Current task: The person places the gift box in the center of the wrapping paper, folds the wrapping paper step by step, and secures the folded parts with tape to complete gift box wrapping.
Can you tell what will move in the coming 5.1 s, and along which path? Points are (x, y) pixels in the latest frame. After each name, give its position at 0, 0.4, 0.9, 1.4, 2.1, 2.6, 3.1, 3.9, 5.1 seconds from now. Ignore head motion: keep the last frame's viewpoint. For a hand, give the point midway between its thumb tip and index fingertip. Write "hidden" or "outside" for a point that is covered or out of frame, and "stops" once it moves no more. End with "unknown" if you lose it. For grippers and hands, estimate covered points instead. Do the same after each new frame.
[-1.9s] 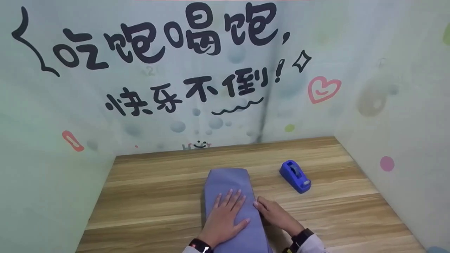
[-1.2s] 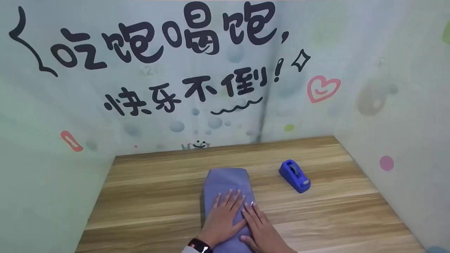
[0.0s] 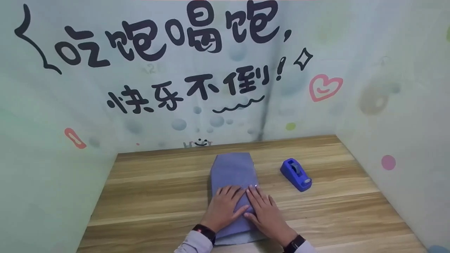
left hand: (245, 193) (242, 200) (244, 200) (253, 198) stops
right hand: (244, 197) (247, 198) (257, 201) (260, 214) (259, 215) (260, 216) (261, 215) (263, 220) (252, 222)

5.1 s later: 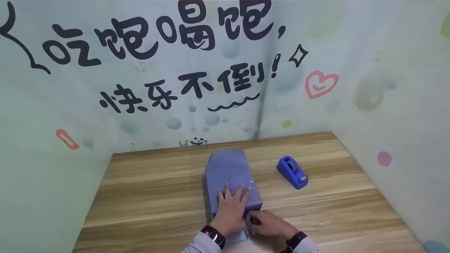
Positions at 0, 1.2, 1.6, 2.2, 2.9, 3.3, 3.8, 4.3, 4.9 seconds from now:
left hand: (248, 199) (245, 194) (244, 193) (244, 194) (234, 191) (211, 204) (219, 214) (224, 219) (210, 207)
right hand: (248, 221) (259, 211) (261, 212) (247, 237) (241, 211) (241, 212) (241, 214) (235, 207) (234, 206)

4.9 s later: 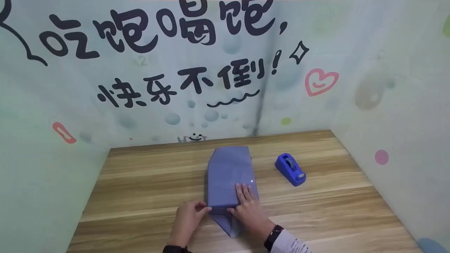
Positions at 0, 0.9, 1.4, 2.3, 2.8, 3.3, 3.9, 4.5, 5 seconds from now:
left hand: (208, 203) (215, 220) (225, 233) (221, 220) (221, 217) (220, 213) (226, 200) (232, 206) (232, 205)
right hand: (232, 202) (233, 201) (233, 202) (233, 201) (239, 207) (238, 210) (237, 206) (243, 217) (244, 207)

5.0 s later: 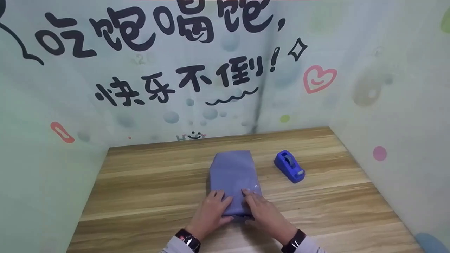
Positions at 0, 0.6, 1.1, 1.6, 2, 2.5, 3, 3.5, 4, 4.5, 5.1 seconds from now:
gift box wrapped in blue paper: (234, 186) (234, 186) (238, 192) stops
left hand: (232, 203) (232, 202) (235, 209) stops
right hand: (243, 204) (241, 197) (245, 204) (277, 177) (299, 166) (296, 167) (297, 166) (298, 160) (303, 160) (306, 164) (304, 169)

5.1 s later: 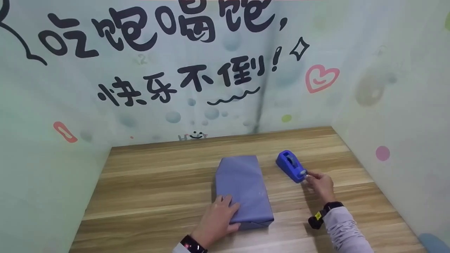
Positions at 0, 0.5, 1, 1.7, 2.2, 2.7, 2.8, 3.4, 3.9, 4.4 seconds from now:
small strip of clear tape: (306, 175) (306, 175) (309, 174) (283, 177) (242, 214) (241, 216) (241, 216) (242, 215) hidden hidden
right hand: (306, 169) (306, 169) (308, 168) (277, 177) (242, 213) (240, 214) (239, 213) (242, 208) (245, 209) (260, 191)

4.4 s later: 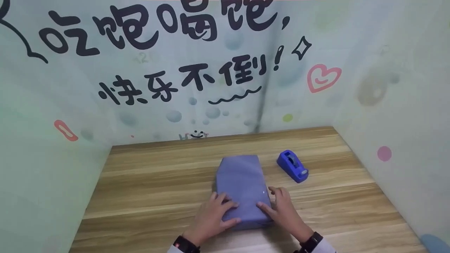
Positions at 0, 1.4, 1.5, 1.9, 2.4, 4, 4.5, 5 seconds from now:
left hand: (237, 205) (214, 192) (213, 188) (219, 179) (222, 182) (229, 176) (262, 202) (259, 201)
right hand: (261, 191) (261, 197) (261, 193) (260, 178) (262, 177) (264, 178) (264, 174) (274, 154)

